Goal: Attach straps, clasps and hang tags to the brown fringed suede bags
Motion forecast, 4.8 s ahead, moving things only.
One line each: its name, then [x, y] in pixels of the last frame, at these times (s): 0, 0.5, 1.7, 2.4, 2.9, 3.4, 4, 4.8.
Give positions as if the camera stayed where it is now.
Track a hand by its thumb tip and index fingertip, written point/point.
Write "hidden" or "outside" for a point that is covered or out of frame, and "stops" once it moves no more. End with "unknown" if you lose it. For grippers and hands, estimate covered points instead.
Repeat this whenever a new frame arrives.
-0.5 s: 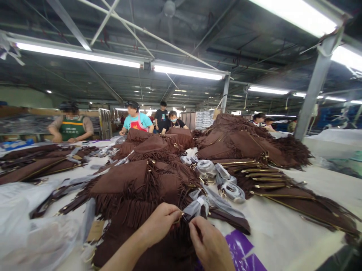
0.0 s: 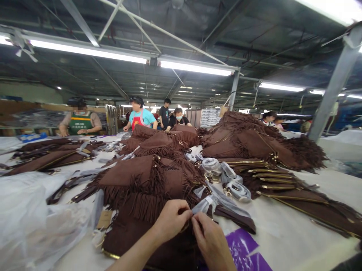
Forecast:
plastic-wrapped strap with gold clasps: [204, 205] [203, 228] [151, 260] [156, 252] [151, 252] [149, 254] outside outside
brown fringed suede bag: [144, 230] [144, 230] [163, 236] [160, 232] [163, 232] [160, 234] [158, 241] [162, 245]
left hand: [189, 215]/[191, 222] [182, 234]/[184, 216] [143, 215]/[143, 223] [125, 241]/[134, 234] [133, 233]/[136, 230] [130, 233]/[130, 242] [125, 248]/[132, 251] [128, 253]/[132, 258]
right hand: [196, 217]/[194, 230] [202, 208]/[197, 208] [142, 243]/[145, 247] [132, 228]/[140, 240] [132, 232]/[142, 241] [132, 233]/[138, 240] [131, 246]/[137, 255] [136, 253]/[134, 267]

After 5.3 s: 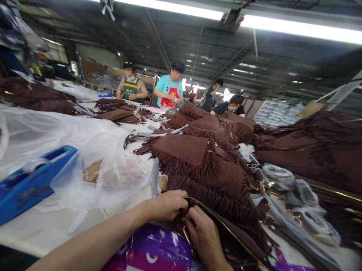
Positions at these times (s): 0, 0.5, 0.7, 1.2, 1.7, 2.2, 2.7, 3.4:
plastic-wrapped strap with gold clasps: [187, 238] [189, 239] [198, 242] [194, 207] [194, 202] [189, 203] [189, 204] [186, 219]
brown fringed suede bag: [218, 224] [220, 226] [220, 222] [211, 203] [212, 204] [204, 203] [206, 204] [206, 218]
left hand: [181, 214]/[180, 218] [182, 215]/[181, 212] [183, 208]/[189, 207] [185, 171]/[187, 175] [197, 180]/[191, 184] [194, 186]/[191, 195] [196, 187]/[192, 195] [184, 196]/[185, 204]
right hand: [186, 219]/[186, 226] [185, 217]/[185, 224] [193, 202]/[193, 209] [187, 177]/[188, 184] [190, 172]/[191, 179] [198, 155]/[190, 157] [194, 174]/[191, 177] [190, 187]/[190, 195]

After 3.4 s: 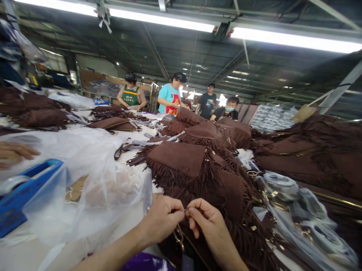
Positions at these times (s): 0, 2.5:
plastic-wrapped strap with gold clasps: [182, 247] outside
brown fringed suede bag: [206, 245] [214, 251]
left hand: [181, 216]/[182, 227] [190, 258]/[216, 263]
right hand: [187, 206]/[187, 214] outside

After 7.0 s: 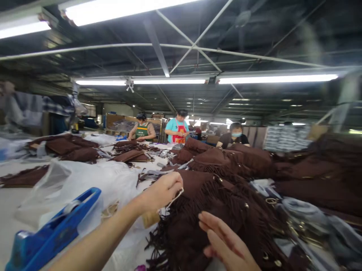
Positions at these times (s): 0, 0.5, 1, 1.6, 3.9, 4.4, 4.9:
brown fringed suede bag: [189, 230] [202, 230] [202, 233] [199, 234] hidden hidden hidden
brown fringed suede bag: [192, 184] [192, 184] [192, 184] [192, 184] [193, 189] [229, 214] [246, 252]
brown paper hang tag with string: [150, 218] outside hidden hidden hidden hidden hidden
left hand: [180, 185]/[180, 192] [191, 249]/[186, 266] outside outside [188, 180]/[194, 171] [230, 183]/[232, 185] [205, 243]/[217, 249]
right hand: [208, 231]/[202, 218] [247, 265]/outside outside outside unknown

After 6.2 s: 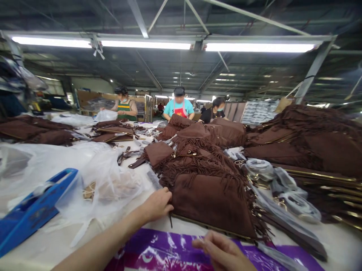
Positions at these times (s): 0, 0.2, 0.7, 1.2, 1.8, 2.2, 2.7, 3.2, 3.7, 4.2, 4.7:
brown paper hang tag with string: hidden [185, 256] [187, 248] [205, 239] [205, 251] [204, 254] hidden hidden hidden hidden hidden
left hand: [169, 205]/[168, 204] [165, 202]/[165, 206] [162, 189]/[166, 192] [178, 209]/[176, 213] [174, 220]/[179, 224] [176, 233]/[176, 234] [173, 237]/[182, 239] [173, 234]/[183, 237] [175, 235]/[183, 236] [174, 239]/[180, 228] [176, 228]/[177, 232]

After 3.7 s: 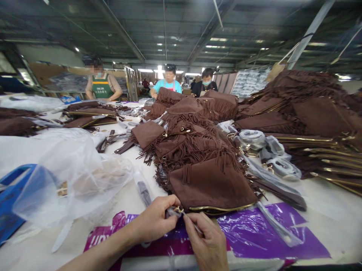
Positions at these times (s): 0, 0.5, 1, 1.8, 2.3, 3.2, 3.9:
left hand: [173, 219]/[182, 218] [172, 222]/[178, 211] [173, 211]/[175, 215] [171, 200]/[172, 205] [177, 213]/[179, 214] [178, 208]/[178, 213] [173, 203]/[174, 207]
right hand: [187, 217]/[183, 226] [184, 215]/[180, 223] [183, 217]/[179, 224] [185, 215]/[179, 213] [182, 197]/[185, 206] [181, 198]/[183, 206] [180, 204]/[182, 214]

